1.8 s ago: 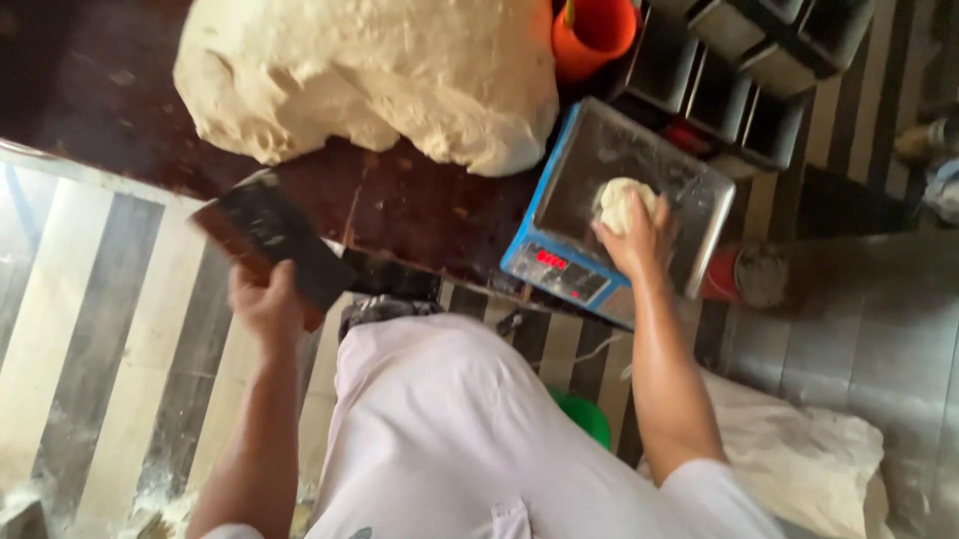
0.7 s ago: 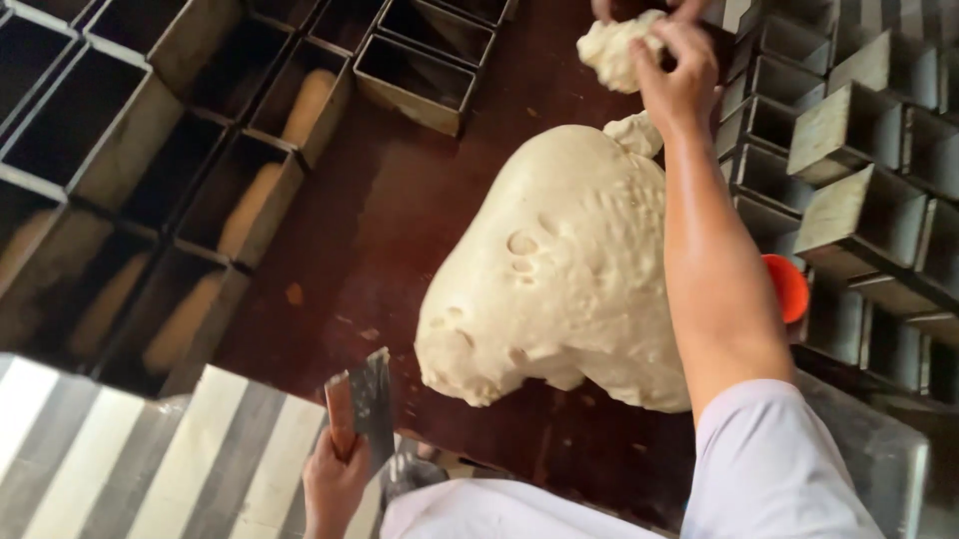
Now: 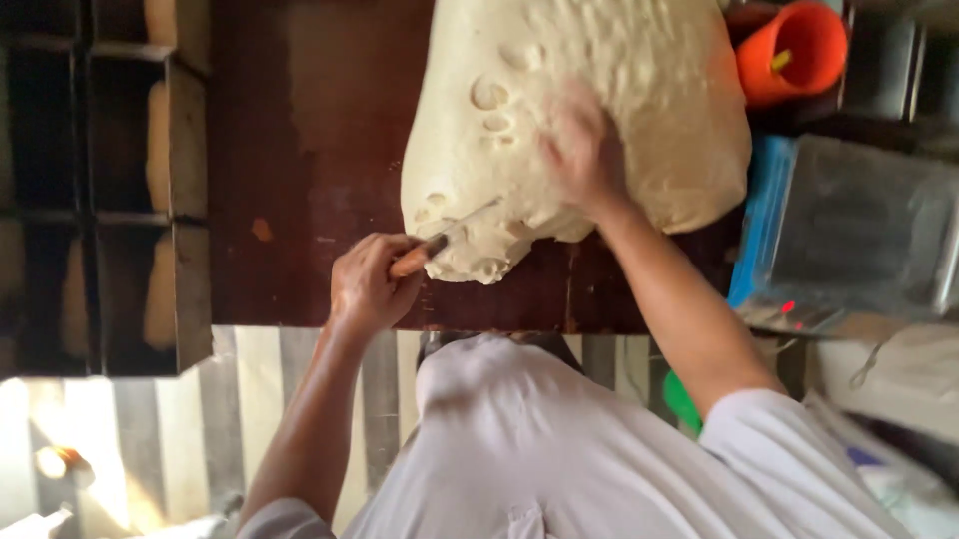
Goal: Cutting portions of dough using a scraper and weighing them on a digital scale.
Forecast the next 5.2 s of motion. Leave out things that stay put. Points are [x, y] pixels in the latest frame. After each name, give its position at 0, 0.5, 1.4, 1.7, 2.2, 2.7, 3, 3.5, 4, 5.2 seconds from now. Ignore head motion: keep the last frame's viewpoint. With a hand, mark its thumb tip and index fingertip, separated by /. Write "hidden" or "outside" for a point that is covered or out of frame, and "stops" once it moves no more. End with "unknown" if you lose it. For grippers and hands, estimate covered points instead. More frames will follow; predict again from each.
metal dough scraper with wooden handle: [437, 244] [513, 239] [442, 251] [432, 262] [477, 246] [480, 238] [478, 264] [535, 252] [639, 298] [404, 341]
small dough portion: hidden hidden [467, 263] [476, 265] [475, 273] [776, 227] [842, 229] stops
left hand: [411, 254]/[405, 241] [492, 232]/[500, 225] [426, 285]/[414, 247] [422, 304]/[409, 266] [464, 281]/[458, 256] [471, 275]/[467, 253] [471, 303]/[465, 286] [524, 269]/[503, 279] [634, 332]/[624, 306] [410, 369]/[397, 355]
right hand: [539, 140]/[544, 113] [456, 283]/[453, 247] [466, 290]/[481, 266] [487, 294]/[495, 269] [471, 293]/[485, 266] [754, 258]/[810, 231] [743, 275]/[758, 264] [786, 326]/[787, 312] [878, 267]/[885, 257] [603, 218]/[614, 211]

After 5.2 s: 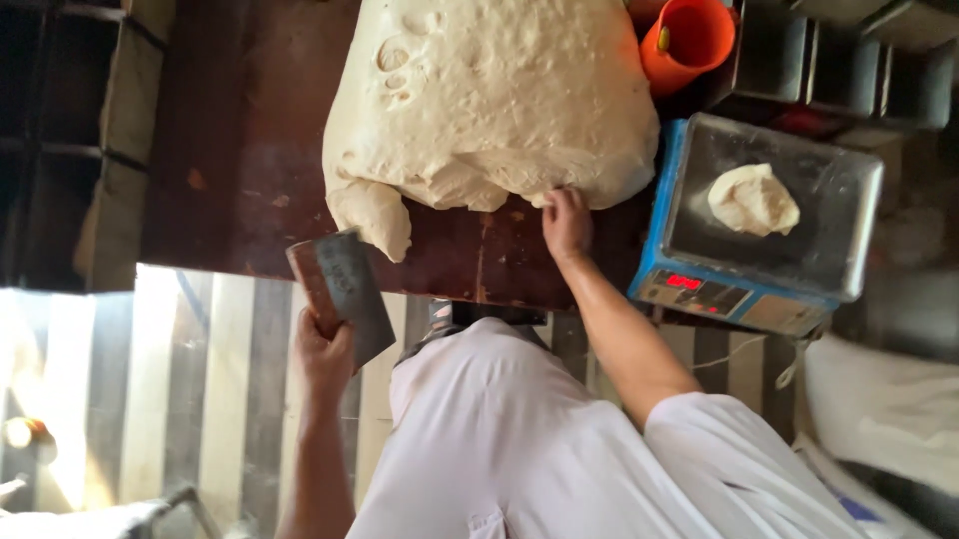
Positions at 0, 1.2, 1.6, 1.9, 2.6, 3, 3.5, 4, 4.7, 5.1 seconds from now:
metal dough scraper with wooden handle: [342, 296] [514, 231] [513, 236] [517, 249] [354, 309] [294, 293] [428, 228] [435, 250] [284, 243] [302, 236]
small dough portion: [752, 201] [752, 201] [734, 181] [704, 226] outside [325, 7] stops
small dough portion: hidden hidden hidden hidden hidden hidden [428, 276] [742, 180] [729, 192] [729, 192]
left hand: [345, 322]/[335, 310] [475, 251]/[484, 239] [474, 262]/[484, 239] [480, 271]/[487, 256] [347, 353]/[337, 321] [298, 322]/[280, 317] [402, 247]/[405, 240] [408, 270]/[408, 266] [289, 266]/[271, 254] [298, 272]/[289, 259]
right hand: [543, 205]/[549, 197] [636, 237]/[638, 237] [702, 183]/[747, 163] [714, 224]/[739, 180] outside [364, 242]/[354, 221] [413, 277]/[411, 271] [652, 201]/[695, 171] [353, 255]/[343, 230] [366, 238]/[367, 240]

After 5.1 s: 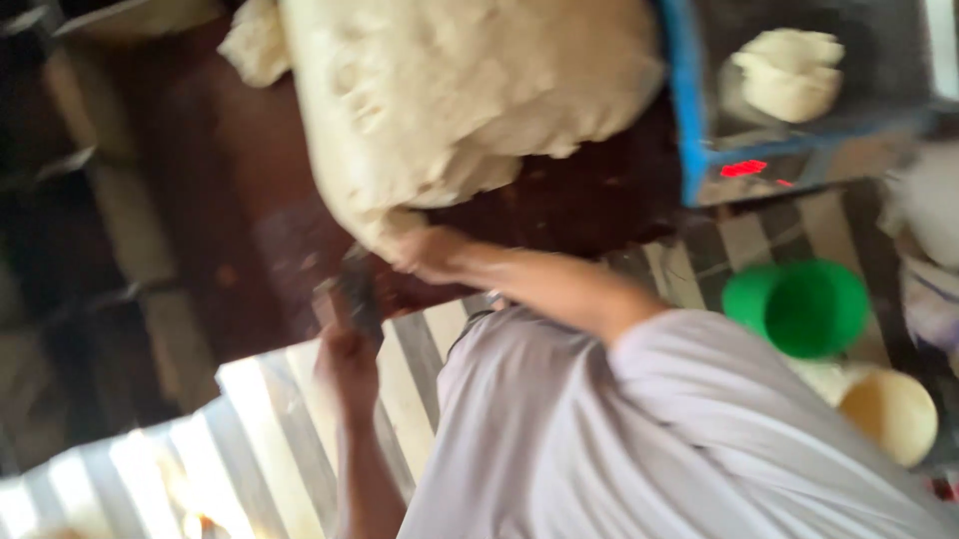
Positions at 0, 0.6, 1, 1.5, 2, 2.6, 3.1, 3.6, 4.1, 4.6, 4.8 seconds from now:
metal dough scraper with wooden handle: [351, 296] [413, 222] [419, 267] [494, 213] [480, 261] [537, 236] [552, 236] [467, 272] [360, 299] [368, 228] [395, 210]
small dough portion: [788, 73] [788, 73] [788, 73] [788, 73] [771, 69] [741, 81] stops
left hand: [363, 332]/[350, 324] [397, 260]/[396, 247] [405, 314]/[398, 305] [478, 245]/[472, 236] [490, 297]/[477, 285] [543, 274]/[530, 262] [546, 273]/[541, 255] [487, 303]/[473, 295] [373, 333]/[357, 326] [356, 264]/[349, 239] [384, 247]/[379, 210]
right hand: [406, 265]/[408, 267] [436, 252]/[426, 245] [514, 224]/[521, 184] [509, 228]/[509, 215] [774, 88]/[793, 65] outside [914, 118]/[924, 96] [730, 121]/[724, 105] [485, 245]/[476, 230] [433, 217]/[448, 190] [432, 220]/[439, 215]

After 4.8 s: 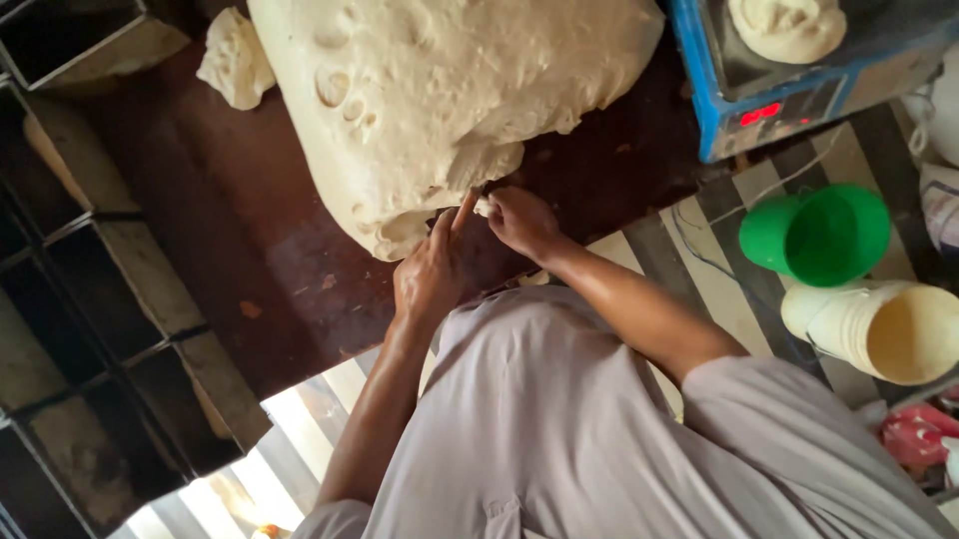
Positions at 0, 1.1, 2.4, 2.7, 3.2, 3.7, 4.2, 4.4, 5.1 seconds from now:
metal dough scraper with wooden handle: [465, 211] [536, 251] [371, 356] [317, 345] [441, 271] [376, 292] [456, 321] [499, 301] [477, 334]
small dough portion: [787, 22] [807, 6] [211, 192] stops
small dough portion: hidden hidden hidden hidden hidden [547, 234] outside [811, 19] [811, 19]
left hand: [458, 251]/[448, 214] [516, 298]/[516, 263] [399, 394]/[382, 386] [306, 367]/[293, 363] [416, 283]/[428, 270] [350, 312]/[357, 304] [440, 355]/[438, 337] [482, 336]/[479, 321] [539, 355]/[456, 348]
right hand: [490, 212]/[496, 205] [813, 5]/outside [370, 260]/[360, 211] [375, 287]/[340, 250] [424, 300]/[412, 283] [582, 255]/[564, 251] [762, 86]/[813, 34] [714, 163]/[728, 140] [719, 249]/[712, 227]

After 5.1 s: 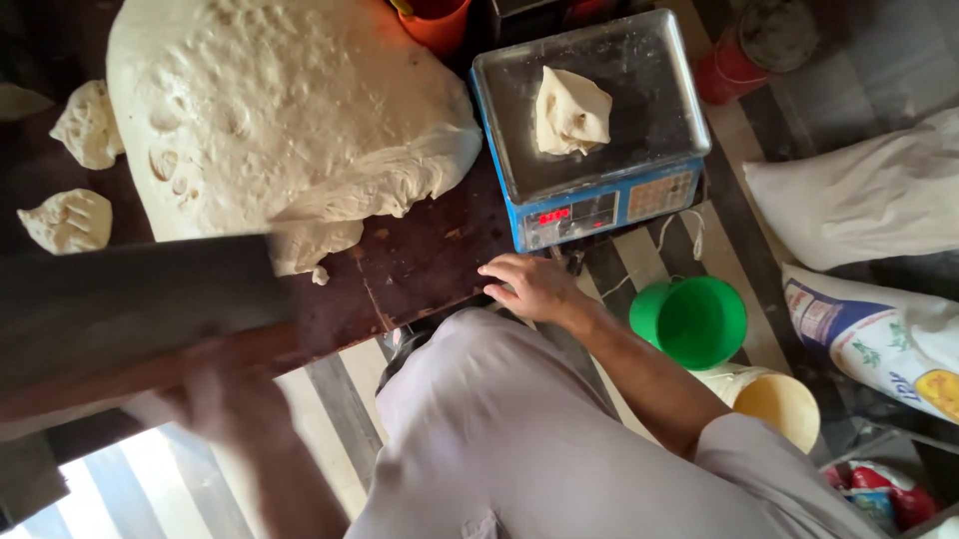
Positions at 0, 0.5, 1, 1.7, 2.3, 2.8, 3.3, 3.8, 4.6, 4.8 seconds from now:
metal dough scraper with wooden handle: [147, 322] [342, 250] [560, 14] [235, 402] [370, 263] [552, 175] [384, 145] [233, 364] [414, 208] [386, 258]
small dough portion: [571, 112] [564, 112] [567, 118] [567, 118] [565, 129] [598, 127] [547, 127] [547, 127] [552, 132] [553, 139]
left hand: [212, 346]/[134, 335] [362, 289]/[343, 277] [559, 29]/[540, 18] [262, 425]/[229, 426] [363, 281]/[343, 269] [545, 177]/[531, 160] [388, 168]/[358, 153] [265, 386]/[230, 383] [415, 231]/[392, 202] [388, 275]/[368, 258]
right hand: [488, 288]/[483, 270] [580, 137]/[593, 110] [697, 143]/[697, 122] [384, 237]/[346, 214] [547, 74]/[550, 69] [595, 95]/[595, 83] [635, 76]/[615, 16] [435, 236]/[421, 224] [542, 143]/[555, 87] [562, 156]/[550, 117]

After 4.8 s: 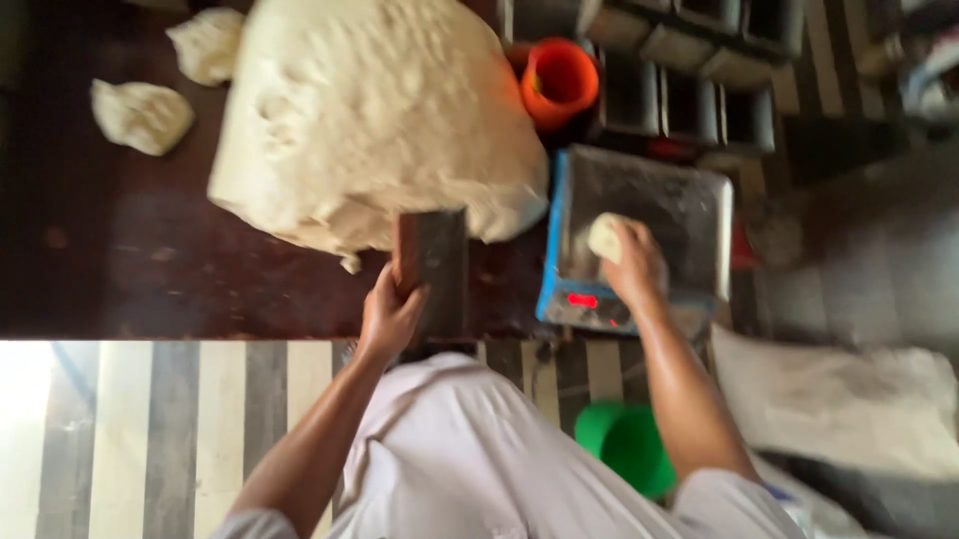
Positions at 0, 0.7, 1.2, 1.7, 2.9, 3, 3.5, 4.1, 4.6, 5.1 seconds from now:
metal dough scraper with wooden handle: [430, 273] [225, 298] [124, 295] [258, 212] [193, 225] [237, 246] [355, 258] [327, 253] [321, 273] [316, 272]
small dough portion: [608, 238] outside outside outside outside outside outside outside hidden hidden
small dough portion: hidden hidden hidden hidden [298, 284] [317, 281] [344, 322] [596, 232] stops
left hand: [425, 287]/[413, 265] [223, 323]/[210, 315] [127, 323]/[118, 318] [219, 212]/[226, 190] [187, 243]/[173, 219] [217, 268]/[216, 238] [324, 272]/[329, 263] [305, 272]/[302, 262] [303, 294]/[305, 279] [293, 290]/[298, 274]
right hand: [606, 255]/[610, 220] outside [293, 71]/[293, 18] [345, 254]/[354, 240] [259, 302]/[311, 244] [269, 295]/[328, 239] [331, 313]/[352, 302] [556, 238]/[567, 228] [426, 274]/[434, 258] [392, 247]/[398, 239]

